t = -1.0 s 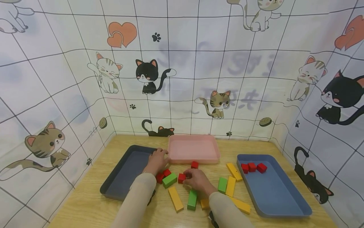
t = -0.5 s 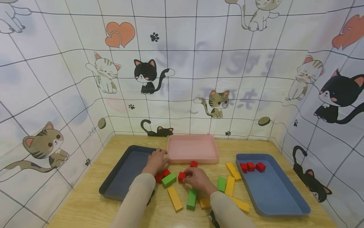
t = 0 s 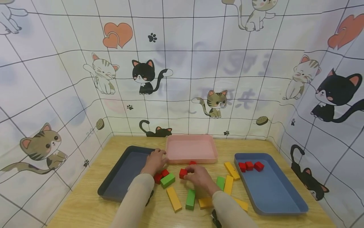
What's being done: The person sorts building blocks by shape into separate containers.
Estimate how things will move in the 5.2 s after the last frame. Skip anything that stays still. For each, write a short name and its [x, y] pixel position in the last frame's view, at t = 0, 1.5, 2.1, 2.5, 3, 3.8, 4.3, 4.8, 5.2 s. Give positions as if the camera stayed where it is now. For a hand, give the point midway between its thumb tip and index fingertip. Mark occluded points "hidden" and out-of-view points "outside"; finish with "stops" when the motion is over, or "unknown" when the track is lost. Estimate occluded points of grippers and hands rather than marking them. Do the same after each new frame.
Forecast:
small red cube: [183, 174] [201, 164] [214, 160] [223, 158] [237, 159] [248, 167] [248, 171] [246, 174] [246, 175]
right hand: [186, 175] [204, 164] [217, 160] [228, 158] [241, 159] [253, 169] [254, 172] [253, 172] [251, 169]

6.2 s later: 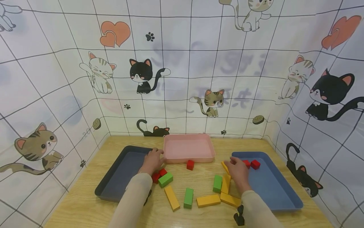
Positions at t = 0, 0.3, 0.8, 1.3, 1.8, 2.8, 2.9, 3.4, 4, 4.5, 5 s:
small red cube: [190, 165] [190, 165] [190, 165] [190, 165] [190, 165] [190, 164] [190, 164] [190, 165] [191, 163] [197, 161] [205, 160]
right hand: [231, 160] [228, 159] [217, 157] [207, 159] [199, 162] [193, 164] [193, 164] [193, 165] [195, 163] [201, 160] [208, 160]

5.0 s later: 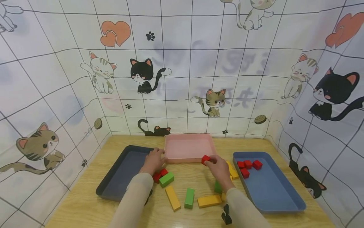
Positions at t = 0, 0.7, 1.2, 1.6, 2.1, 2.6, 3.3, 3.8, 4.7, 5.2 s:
small red cube: [206, 160] [218, 158] [229, 158] [241, 160] [255, 164] [255, 168] [252, 171] stops
right hand: [209, 160] [223, 158] [234, 158] [247, 160] [262, 165] [262, 168] [261, 169] [260, 168] [252, 163] [239, 159]

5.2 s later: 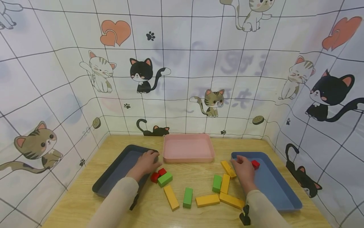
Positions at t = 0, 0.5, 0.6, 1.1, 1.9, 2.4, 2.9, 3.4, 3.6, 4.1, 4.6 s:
small red cube: [162, 172] [162, 172] [162, 172] [162, 172] [162, 172] [162, 172] [162, 172] [162, 171] [163, 171] [164, 170] [169, 166]
left hand: [162, 159] [149, 162] [145, 164] [128, 170] [109, 182] stops
right hand: [237, 159] [222, 158] [219, 157] [208, 159] [187, 162] [175, 166] [167, 170] [166, 171] [165, 170] [166, 171] [170, 166]

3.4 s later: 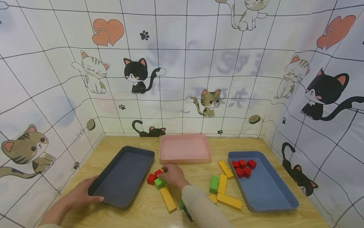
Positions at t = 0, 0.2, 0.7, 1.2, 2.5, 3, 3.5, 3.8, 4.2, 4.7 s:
small red cube: [159, 173] [159, 172] [160, 172] [166, 167] [215, 152] [241, 154] [255, 161] [259, 166] [258, 170] [258, 171]
right hand: [162, 173] [162, 172] [163, 173] [167, 168] [219, 150] [246, 152] [260, 161] [264, 166] [263, 167] [254, 162]

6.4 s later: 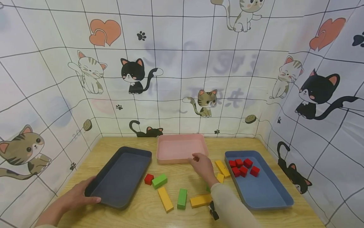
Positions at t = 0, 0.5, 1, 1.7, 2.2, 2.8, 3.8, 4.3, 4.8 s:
small red cube: [149, 179] [149, 179] [149, 179] [149, 179] [149, 178] [154, 172] [195, 160] [218, 158] [238, 164]
right hand: [193, 157] [176, 162] [162, 169] [153, 176] [152, 179] [157, 173] [199, 159] [222, 158] [243, 164]

